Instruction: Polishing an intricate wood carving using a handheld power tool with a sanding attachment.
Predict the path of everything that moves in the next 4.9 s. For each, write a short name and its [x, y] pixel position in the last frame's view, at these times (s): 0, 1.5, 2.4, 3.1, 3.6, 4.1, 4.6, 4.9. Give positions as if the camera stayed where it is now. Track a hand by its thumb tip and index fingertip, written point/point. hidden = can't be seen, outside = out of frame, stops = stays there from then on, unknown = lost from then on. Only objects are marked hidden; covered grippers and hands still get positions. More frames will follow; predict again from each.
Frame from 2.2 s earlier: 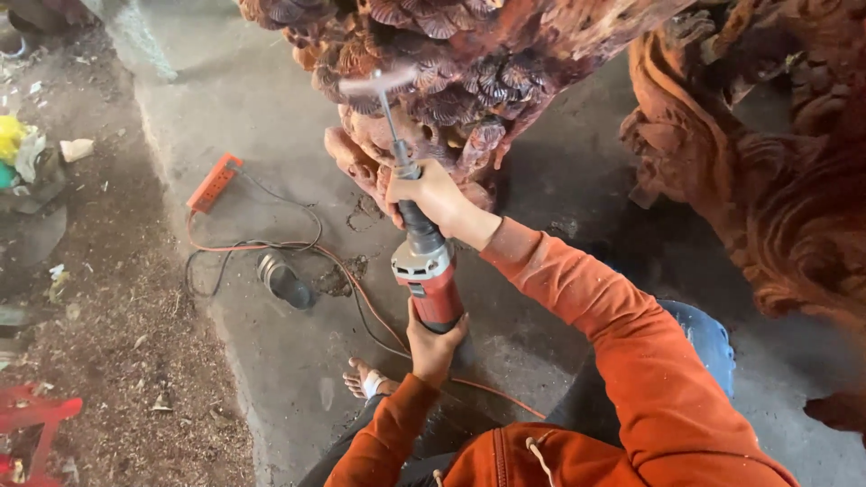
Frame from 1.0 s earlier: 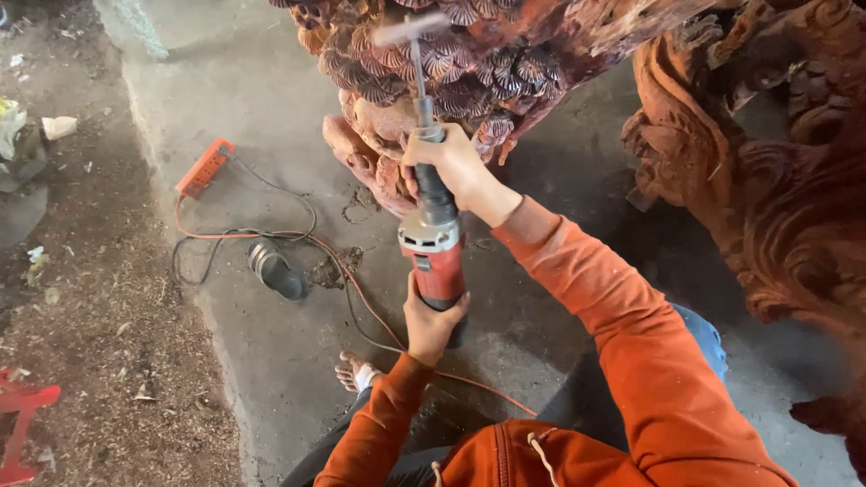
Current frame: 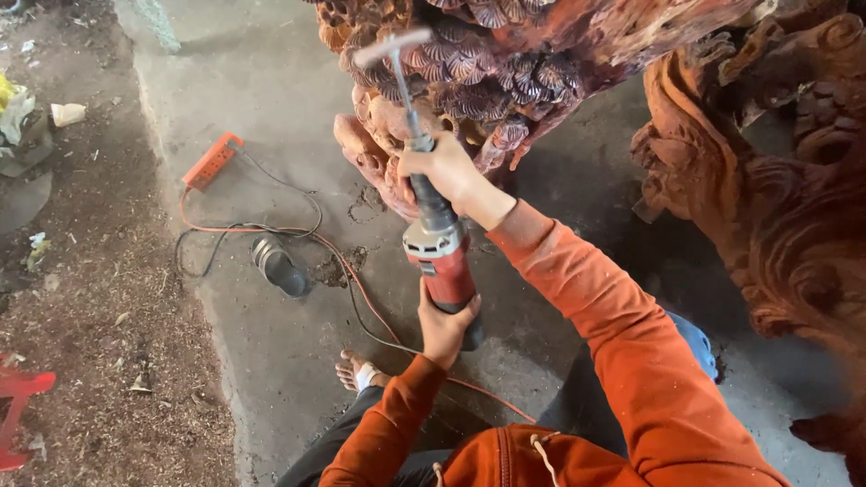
red and black die grinder with sanding attachment: [434, 241] [438, 265] [362, 220] [365, 218] [366, 217] [369, 229] [378, 232] [373, 238]
left hand: [486, 300]/[453, 274] [495, 304]/[460, 287] [349, 271]/[338, 231] [358, 270]/[348, 232] [360, 273]/[350, 234] [363, 283]/[352, 249] [377, 291]/[367, 260] [379, 295]/[368, 267]
right hand: [396, 167]/[406, 186] [398, 231]/[404, 231] [386, 177]/[389, 183] [382, 173]/[385, 178] [381, 171]/[384, 178] [386, 177]/[388, 185] [390, 175]/[388, 185] [376, 178]/[380, 188]

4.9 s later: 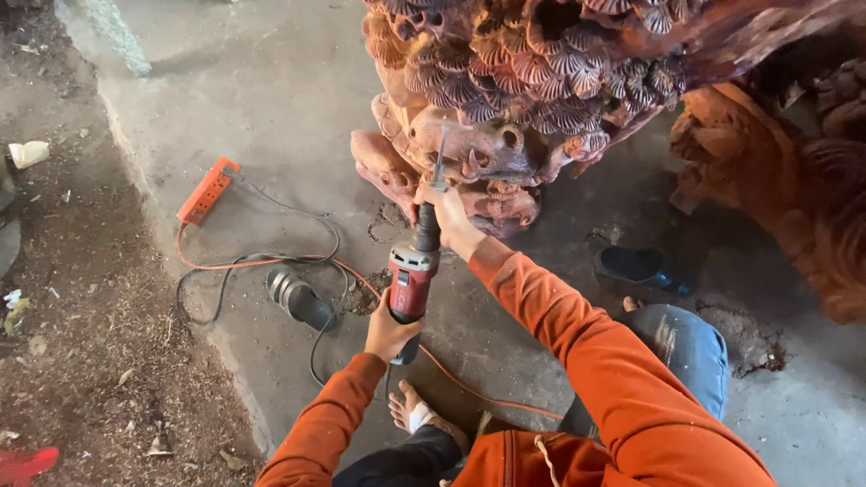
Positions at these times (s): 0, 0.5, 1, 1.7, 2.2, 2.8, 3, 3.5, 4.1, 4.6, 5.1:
red and black die grinder with sanding attachment: [414, 258] [423, 247] [429, 278] [498, 297] [509, 296] [516, 300] [515, 305] [522, 302] [518, 325] [484, 293] [478, 277]
left hand: [426, 320]/[405, 288] [432, 310]/[410, 285] [459, 342]/[433, 315] [519, 363]/[488, 329] [520, 358]/[490, 322] [526, 364]/[496, 330] [534, 367]/[504, 334] [547, 362]/[513, 328] [543, 384]/[512, 354] [517, 342]/[490, 327] [507, 328]/[480, 314]
right hand: [416, 193]/[420, 204] [429, 181]/[430, 188] [416, 217]/[419, 232] [498, 232]/[500, 243] [517, 233]/[518, 242] [523, 236]/[523, 246] [511, 244]/[514, 257] [517, 243]/[521, 254] [509, 269]/[516, 281] [464, 241]/[470, 249] [461, 226]/[464, 235]

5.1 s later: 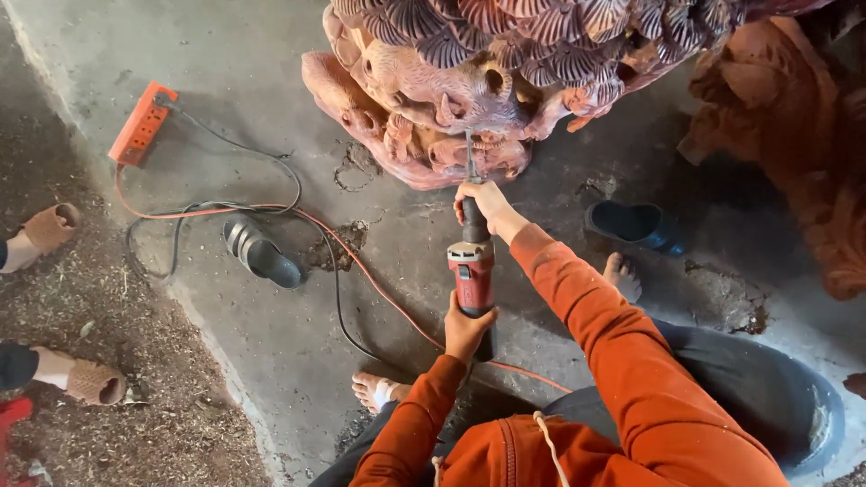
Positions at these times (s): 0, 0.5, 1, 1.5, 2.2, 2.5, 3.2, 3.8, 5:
red and black die grinder with sanding attachment: [471, 252] [475, 263] [486, 253] [485, 253] [474, 270] [481, 265] [490, 248] [488, 254] [472, 244]
right hand: [455, 192]/[457, 203] [466, 202]/[468, 211] [493, 189]/[492, 204] [490, 189]/[489, 203] [461, 208]/[465, 219] [472, 203]/[474, 214] [494, 184]/[494, 196] [491, 189]/[493, 204] [453, 185]/[456, 191]

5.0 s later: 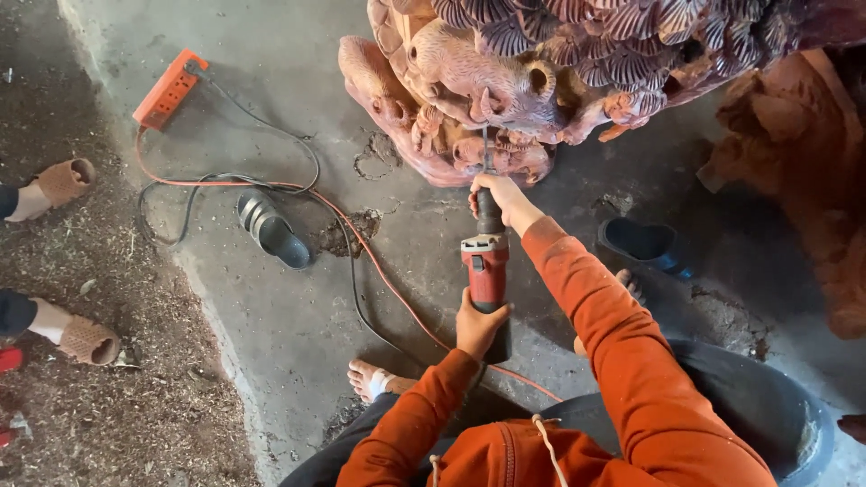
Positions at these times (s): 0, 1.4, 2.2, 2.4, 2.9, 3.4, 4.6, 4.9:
red and black die grinder with sanding attachment: [484, 246] [481, 252] [483, 267] [474, 271] [446, 249] [449, 255] [451, 274] [444, 282]
left hand: [514, 304]/[486, 288] [506, 311]/[478, 290] [499, 327]/[471, 302] [498, 327]/[469, 302] [469, 310]/[442, 296] [477, 311]/[451, 300] [480, 327]/[450, 310] [473, 338]/[439, 315]
right hand: [471, 185]/[473, 192] [477, 188]/[477, 198] [488, 205]/[486, 219] [467, 209]/[470, 221] [440, 188]/[441, 199] [434, 197]/[438, 206] [435, 215]/[438, 222] [433, 219]/[436, 230]

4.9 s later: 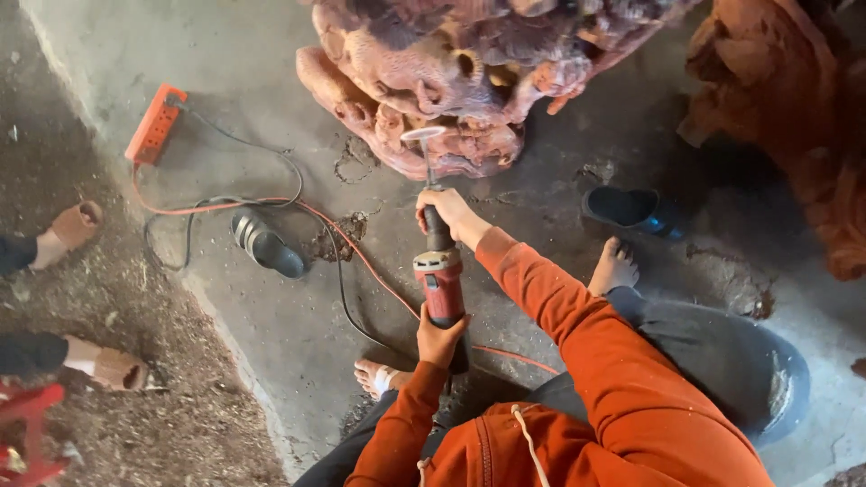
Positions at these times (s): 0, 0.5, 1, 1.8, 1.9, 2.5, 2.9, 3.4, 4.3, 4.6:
red and black die grinder with sanding attachment: [437, 262] [488, 265] [490, 177] [479, 186] [485, 187] [508, 205] [514, 227] [514, 228] [532, 230] [530, 228]
left hand: [473, 313]/[439, 296] [500, 334]/[471, 304] [480, 238]/[457, 244] [480, 257]/[451, 262] [485, 261]/[454, 264] [497, 291]/[485, 274] [505, 312]/[490, 286] [499, 316]/[483, 278] [527, 321]/[481, 256] [523, 320]/[479, 258]
right hand: [416, 203]/[420, 212] [496, 203]/[496, 218] [497, 126]/[493, 134] [480, 132]/[475, 140] [484, 135]/[481, 145] [516, 145]/[516, 134] [531, 164]/[529, 160] [546, 162]/[545, 145] [578, 159]/[584, 152] [572, 154]/[580, 150]

